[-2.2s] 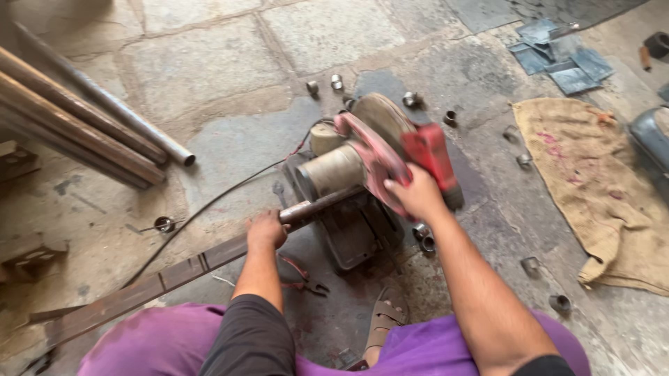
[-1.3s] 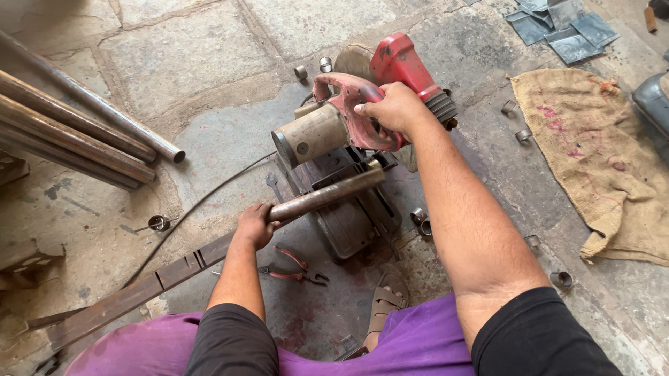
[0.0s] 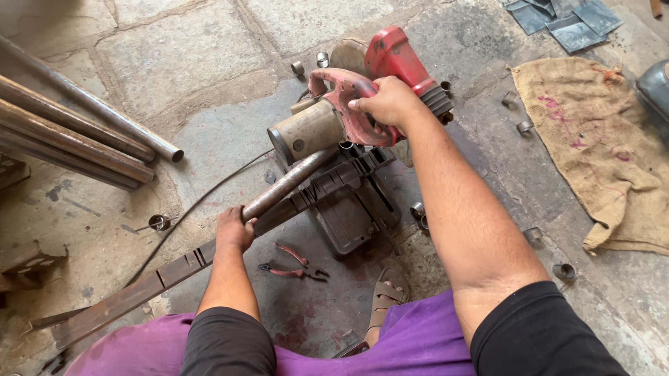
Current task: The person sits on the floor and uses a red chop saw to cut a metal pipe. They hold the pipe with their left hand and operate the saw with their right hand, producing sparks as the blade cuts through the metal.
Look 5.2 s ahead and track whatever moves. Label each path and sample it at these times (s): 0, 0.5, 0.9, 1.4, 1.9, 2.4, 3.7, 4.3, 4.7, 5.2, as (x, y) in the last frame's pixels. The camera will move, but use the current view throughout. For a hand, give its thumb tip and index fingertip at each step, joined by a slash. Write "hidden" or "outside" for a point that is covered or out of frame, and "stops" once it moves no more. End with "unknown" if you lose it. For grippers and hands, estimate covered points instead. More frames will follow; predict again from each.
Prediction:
red chop saw: (351, 117) (350, 118) (350, 115) (346, 116) (348, 118) (347, 127) (354, 156) stops
short steel pipe: (284, 185) (302, 177) (301, 186) (318, 186) (317, 189) (314, 191) (306, 193) stops
left hand: (254, 219)/(241, 206) (276, 203)/(263, 189) (266, 218)/(255, 204) (282, 213)/(272, 201) (284, 225)/(270, 202) (282, 222)/(270, 208) stops
right hand: (353, 106)/(359, 107) (351, 108)/(361, 109) (349, 103)/(356, 104) (348, 106)/(356, 108) (350, 108)/(357, 110) (353, 122)/(363, 119) (370, 176)/(383, 158) stops

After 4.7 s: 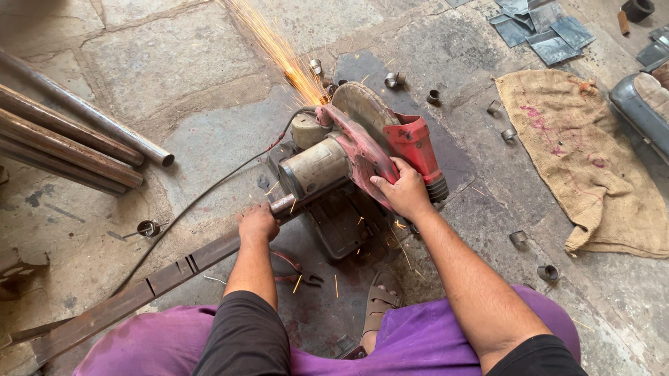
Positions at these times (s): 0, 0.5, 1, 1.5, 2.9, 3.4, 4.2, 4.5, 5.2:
right hand: (373, 179)/(384, 162) (372, 179)/(384, 163) (371, 180)/(383, 163) (372, 181)/(384, 166) (374, 186)/(385, 169) (373, 188)/(386, 172) (374, 193)/(387, 177) (375, 195)/(386, 180) (374, 197)/(385, 183)

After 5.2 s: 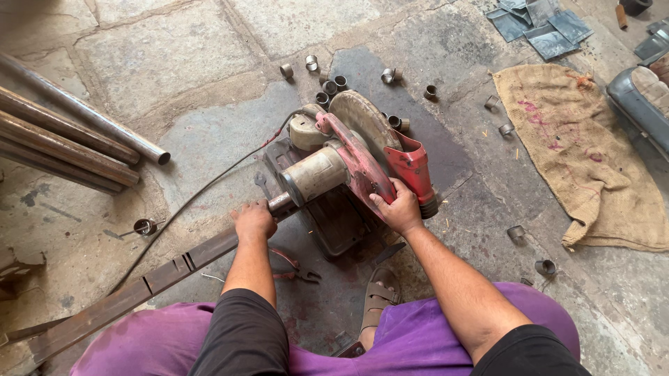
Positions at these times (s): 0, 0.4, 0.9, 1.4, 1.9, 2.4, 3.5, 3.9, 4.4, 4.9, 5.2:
red chop saw: (354, 167) (355, 165) (345, 136) (342, 130) (341, 129) (343, 134) (349, 154) stops
short steel pipe: (298, 196) (297, 195) (304, 187) (309, 189) (309, 188) (308, 187) (296, 193) stops
right hand: (371, 195)/(382, 182) (372, 194)/(383, 179) (361, 148)/(367, 134) (351, 125)/(358, 121) (351, 125)/(358, 121) (354, 136)/(363, 130) (366, 174)/(376, 161) stops

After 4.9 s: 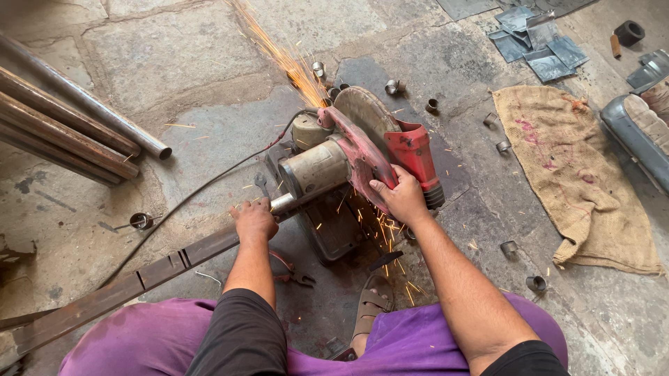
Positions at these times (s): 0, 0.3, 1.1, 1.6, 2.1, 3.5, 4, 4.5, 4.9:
red chop saw: (356, 162) (356, 163) (357, 165) (357, 167) (357, 170) (359, 173) (360, 169) (356, 134) (351, 121)
short steel pipe: (297, 197) (296, 197) (294, 199) (293, 198) (293, 199) (292, 199) (292, 197) (309, 187) (310, 184)
right hand: (372, 183)/(379, 170) (372, 184)/(380, 171) (373, 189)/(381, 176) (374, 192)/(382, 179) (374, 195)/(384, 183) (373, 200)/(385, 188) (374, 198)/(386, 186) (367, 137)/(375, 130) (353, 111)/(359, 112)

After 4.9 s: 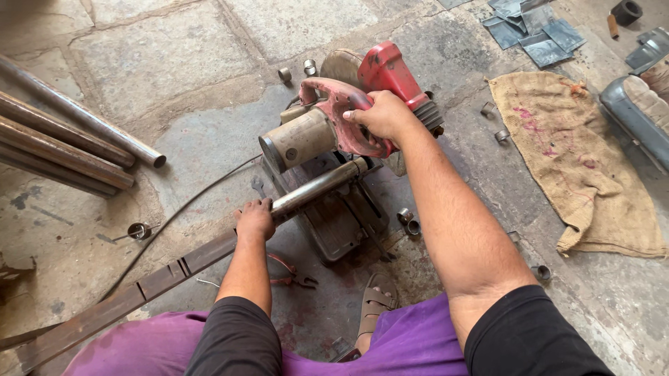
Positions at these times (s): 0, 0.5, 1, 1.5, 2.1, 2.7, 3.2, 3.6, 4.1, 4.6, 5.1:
red chop saw: (344, 127) (347, 127) (347, 126) (344, 129) (345, 130) (345, 139) (351, 154) (351, 156) stops
left hand: (275, 222)/(269, 201) (282, 216)/(268, 199) (292, 215)/(281, 196) (287, 211)/(278, 198) (280, 218)/(278, 198) stops
right hand: (346, 117)/(352, 118) (347, 115)/(356, 115) (349, 115)/(358, 115) (348, 120)/(355, 121) (348, 122)/(356, 122) (354, 137)/(365, 135) (364, 168)/(378, 157) (365, 177)/(377, 164) stops

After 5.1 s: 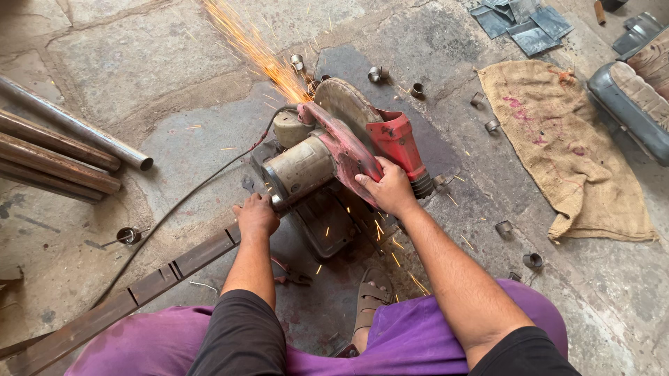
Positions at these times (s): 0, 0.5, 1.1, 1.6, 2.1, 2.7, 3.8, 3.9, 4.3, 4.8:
short steel pipe: (303, 192) (301, 193) (300, 194) (299, 194) (296, 195) (290, 196) (279, 200) stops
right hand: (357, 177)/(366, 163) (357, 177)/(365, 163) (358, 179)/(366, 165) (359, 181)/(366, 168) (359, 185)/(367, 170) (361, 188)/(368, 173) (361, 192)/(371, 178) stops

